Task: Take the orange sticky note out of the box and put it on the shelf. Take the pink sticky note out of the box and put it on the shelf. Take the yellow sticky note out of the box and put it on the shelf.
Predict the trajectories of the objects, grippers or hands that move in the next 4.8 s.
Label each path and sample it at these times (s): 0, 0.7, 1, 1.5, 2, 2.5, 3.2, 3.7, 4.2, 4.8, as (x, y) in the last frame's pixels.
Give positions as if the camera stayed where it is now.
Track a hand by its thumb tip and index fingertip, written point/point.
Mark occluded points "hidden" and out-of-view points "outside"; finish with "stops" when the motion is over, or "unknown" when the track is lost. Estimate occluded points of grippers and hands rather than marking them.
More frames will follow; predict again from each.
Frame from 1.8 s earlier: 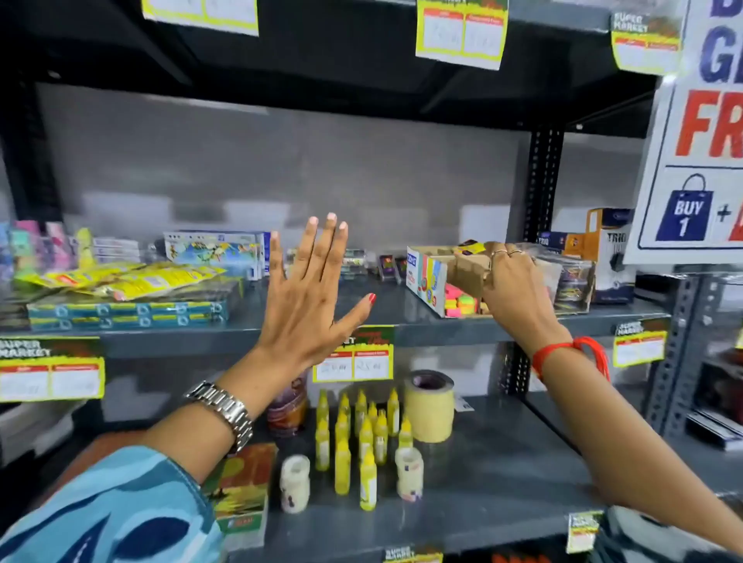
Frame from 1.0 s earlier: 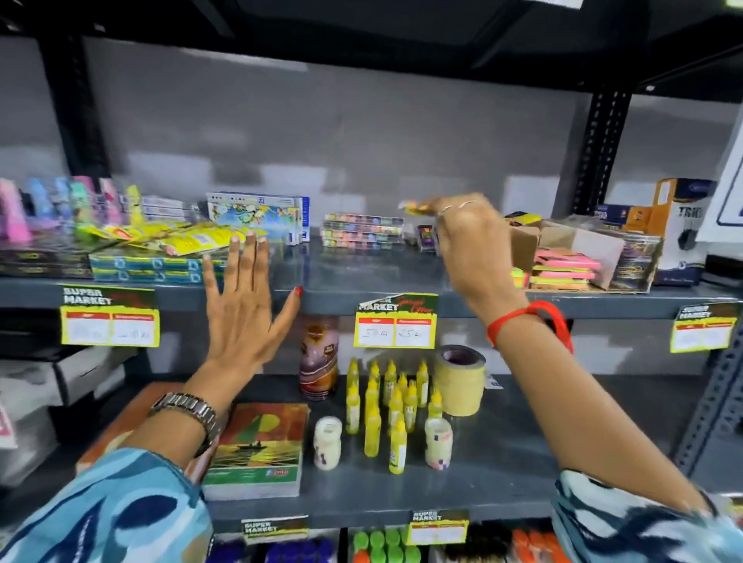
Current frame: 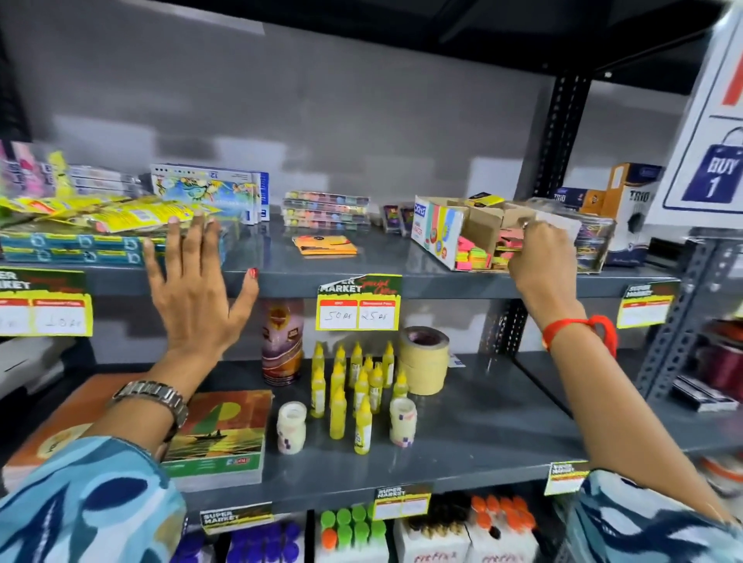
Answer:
pink sticky note pad: (512, 237) (383, 213) (388, 250) stops
yellow sticky note pad: hidden (520, 243) (520, 243) (507, 239) (391, 199) (311, 255) (326, 257) stops
pink sticky note pad: hidden hidden hidden hidden (522, 246) (522, 246) (506, 246) (398, 189) (392, 246) (392, 246)
right hand: (536, 253)/(530, 236) (426, 235)/(407, 217) (420, 246)/(408, 238) (525, 259)/(522, 257) (435, 206)/(424, 187) (341, 264)/(315, 247) (529, 273)/(523, 270) (438, 210)/(419, 187) (452, 238)/(447, 240) (503, 267)/(517, 218)

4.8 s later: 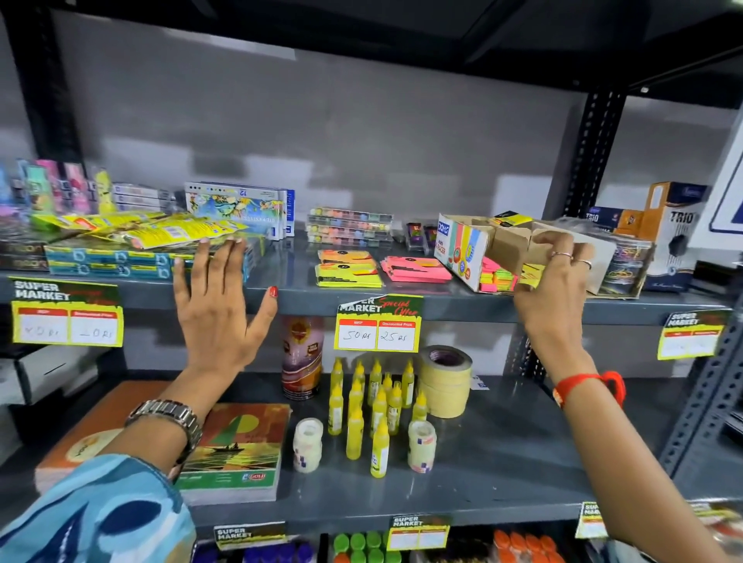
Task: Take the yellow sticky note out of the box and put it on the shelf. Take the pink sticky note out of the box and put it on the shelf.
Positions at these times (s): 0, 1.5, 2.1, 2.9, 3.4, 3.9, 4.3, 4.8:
yellow sticky note pad: (533, 275) (344, 272) (344, 272) (344, 272) (325, 263) (313, 265) (428, 187) (540, 257)
orange sticky note pad: hidden hidden (547, 281) (342, 253) stops
right hand: (531, 290)/(546, 239) (509, 263)/(507, 261) (577, 290)/(575, 285) (354, 237)/(349, 239) (302, 263)/(351, 266) (295, 272)/(337, 263) (414, 191)/(444, 193) (519, 254)/(534, 258)

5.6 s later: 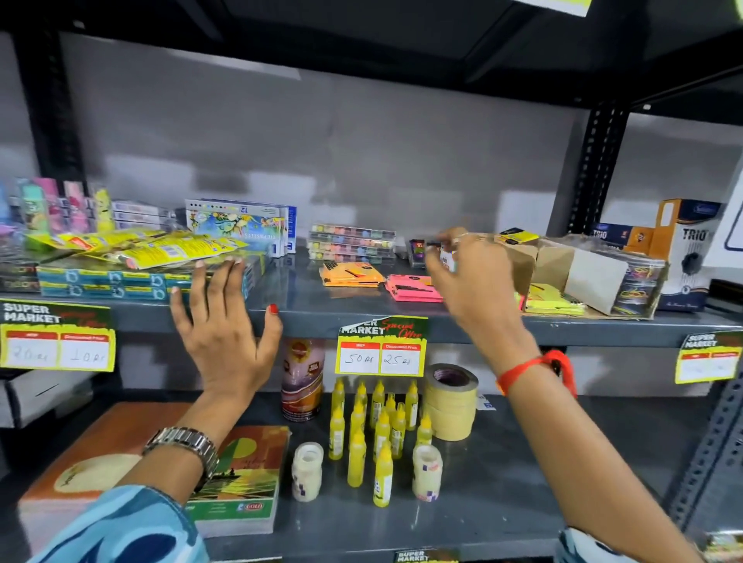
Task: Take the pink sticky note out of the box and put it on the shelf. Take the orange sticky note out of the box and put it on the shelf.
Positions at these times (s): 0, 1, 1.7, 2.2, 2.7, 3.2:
orange sticky note pad: (351, 280) (351, 280) (351, 280) (351, 280) (404, 245) (472, 201)
pink sticky note pad: (413, 287) (513, 214) (550, 289) (550, 289) (550, 289) hidden
orange sticky note pad: (352, 273) (352, 273) (352, 273) (352, 273) (330, 279) (467, 191)
left hand: (265, 297)/(230, 262) (268, 298)/(233, 262) (267, 295)/(232, 262) (265, 298)/(231, 264) (267, 299)/(235, 264) (283, 295)/(246, 257)
right hand: (427, 242)/(434, 249) (493, 220)/(510, 218) (552, 249)/(529, 273) (424, 234)/(433, 220) (316, 274)/(344, 268) (459, 207)/(489, 211)

